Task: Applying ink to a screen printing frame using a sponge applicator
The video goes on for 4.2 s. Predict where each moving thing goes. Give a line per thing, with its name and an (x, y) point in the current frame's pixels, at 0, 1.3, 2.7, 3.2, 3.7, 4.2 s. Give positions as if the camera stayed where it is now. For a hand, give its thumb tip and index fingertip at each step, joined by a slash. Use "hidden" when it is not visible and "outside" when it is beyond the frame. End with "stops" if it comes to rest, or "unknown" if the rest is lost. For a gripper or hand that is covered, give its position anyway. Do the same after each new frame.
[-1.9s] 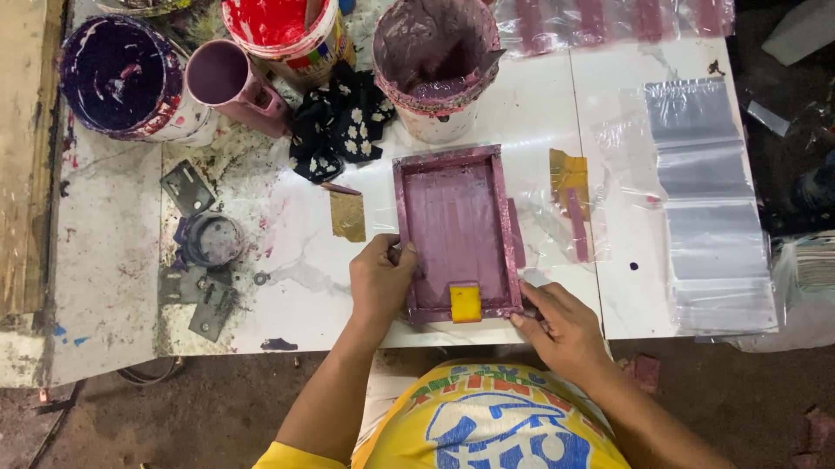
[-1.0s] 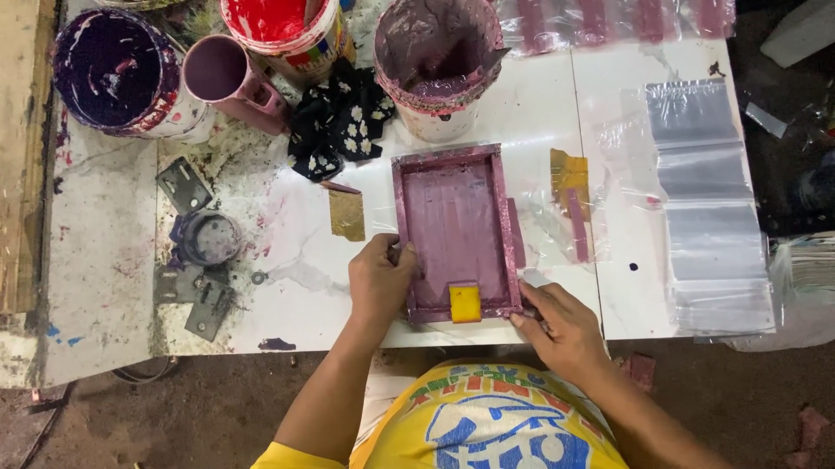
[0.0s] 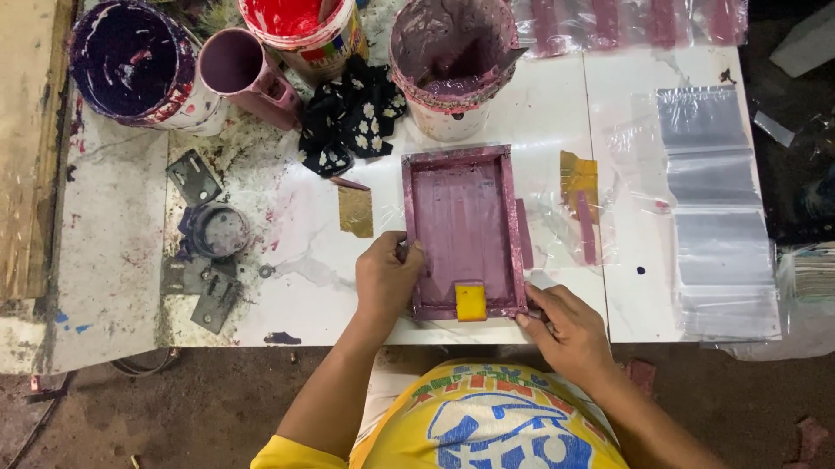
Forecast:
small yellow sponge applicator: (471, 301) (471, 301) (469, 303) (469, 298) (472, 268) (470, 269)
left hand: (417, 247)/(409, 241) (419, 248)/(409, 241) (453, 323)/(414, 267) stops
right hand: (522, 312)/(525, 288) (526, 312)/(519, 288) (467, 334)/(471, 308) (461, 320)/(467, 311) (475, 274)/(474, 265) (466, 280)/(472, 275)

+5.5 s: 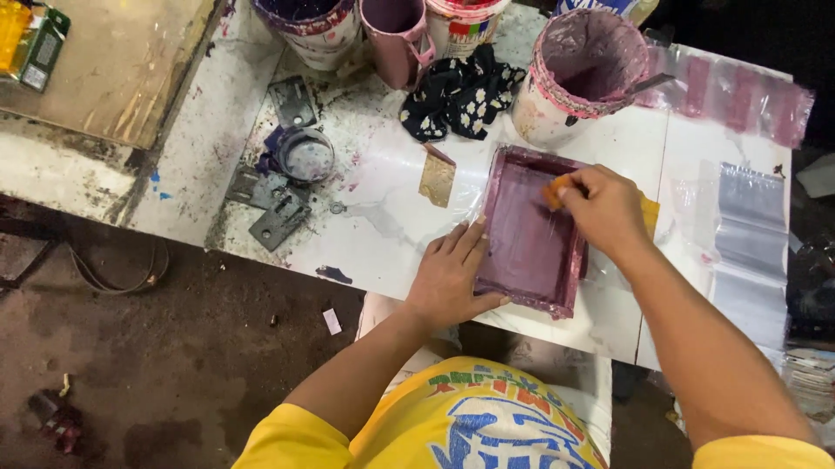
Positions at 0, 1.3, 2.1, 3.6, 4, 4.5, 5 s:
small yellow sponge applicator: (556, 191) (548, 187) (549, 189) (554, 168) (527, 163) (507, 172) (504, 249)
right hand: (559, 192)/(565, 188) (550, 188)/(552, 187) (551, 189)/(552, 188) (559, 172)/(563, 168) (529, 165)/(537, 166) (508, 173)/(511, 175) (509, 253)/(517, 258)

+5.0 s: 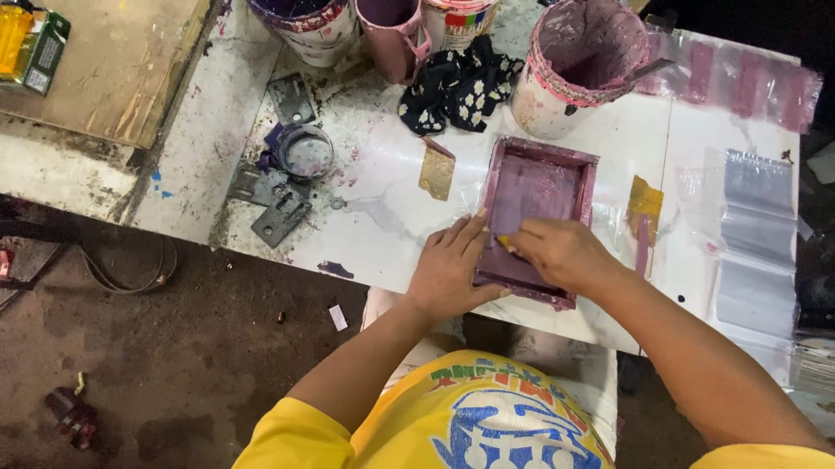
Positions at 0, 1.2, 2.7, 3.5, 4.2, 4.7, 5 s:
small yellow sponge applicator: (506, 242) (554, 231) (536, 199) (550, 199) (533, 218) (543, 196) (538, 169)
right hand: (511, 246)/(519, 251) (561, 232)/(563, 226) (540, 200)/(545, 205) (555, 202)/(561, 198) (533, 227)/(536, 227) (545, 201)/(549, 196) (539, 174)/(540, 170)

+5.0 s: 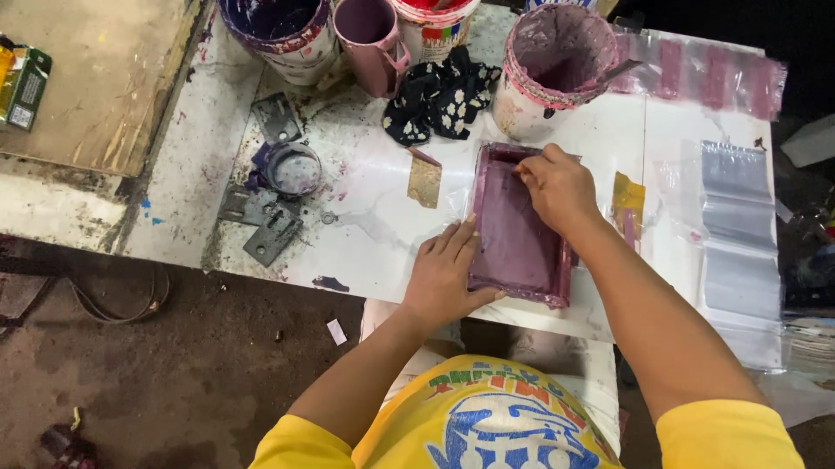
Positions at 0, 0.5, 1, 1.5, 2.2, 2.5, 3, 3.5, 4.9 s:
small yellow sponge applicator: (522, 171) (510, 235) (515, 270) (536, 171) (518, 269) (529, 194) (515, 225) (526, 236) (537, 181)
right hand: (524, 175)/(525, 171) (517, 239)/(511, 238) (519, 270)/(517, 267) (538, 177)/(538, 172) (526, 274)/(521, 272) (532, 201)/(537, 194) (522, 232)/(519, 231) (529, 239)/(528, 231) (540, 185)/(541, 180)

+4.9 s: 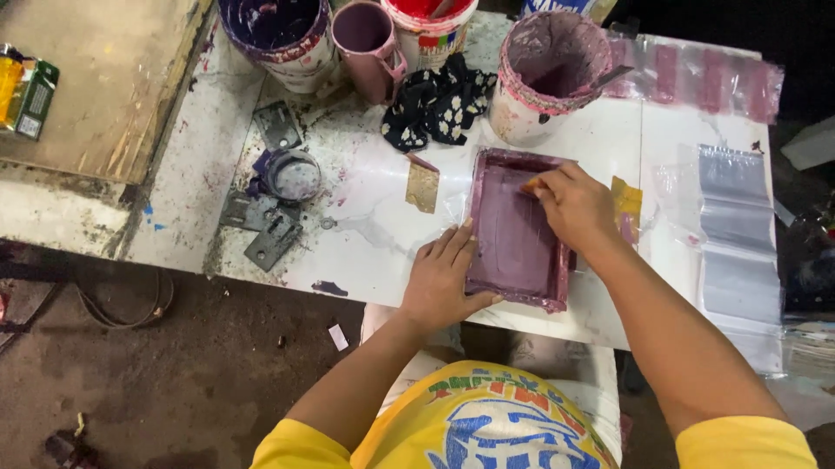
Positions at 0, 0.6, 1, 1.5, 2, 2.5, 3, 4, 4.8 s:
small yellow sponge applicator: (532, 186) (517, 246) (523, 231) (515, 188) (508, 276) (536, 191) (528, 180) (529, 175) (513, 264)
right hand: (535, 190)/(536, 186) (522, 258)/(519, 252) (526, 236)/(529, 231) (517, 194)/(519, 191) (514, 281)/(509, 278) (540, 193)/(543, 187) (528, 186)/(532, 182) (530, 181)/(533, 176) (518, 264)/(514, 262)

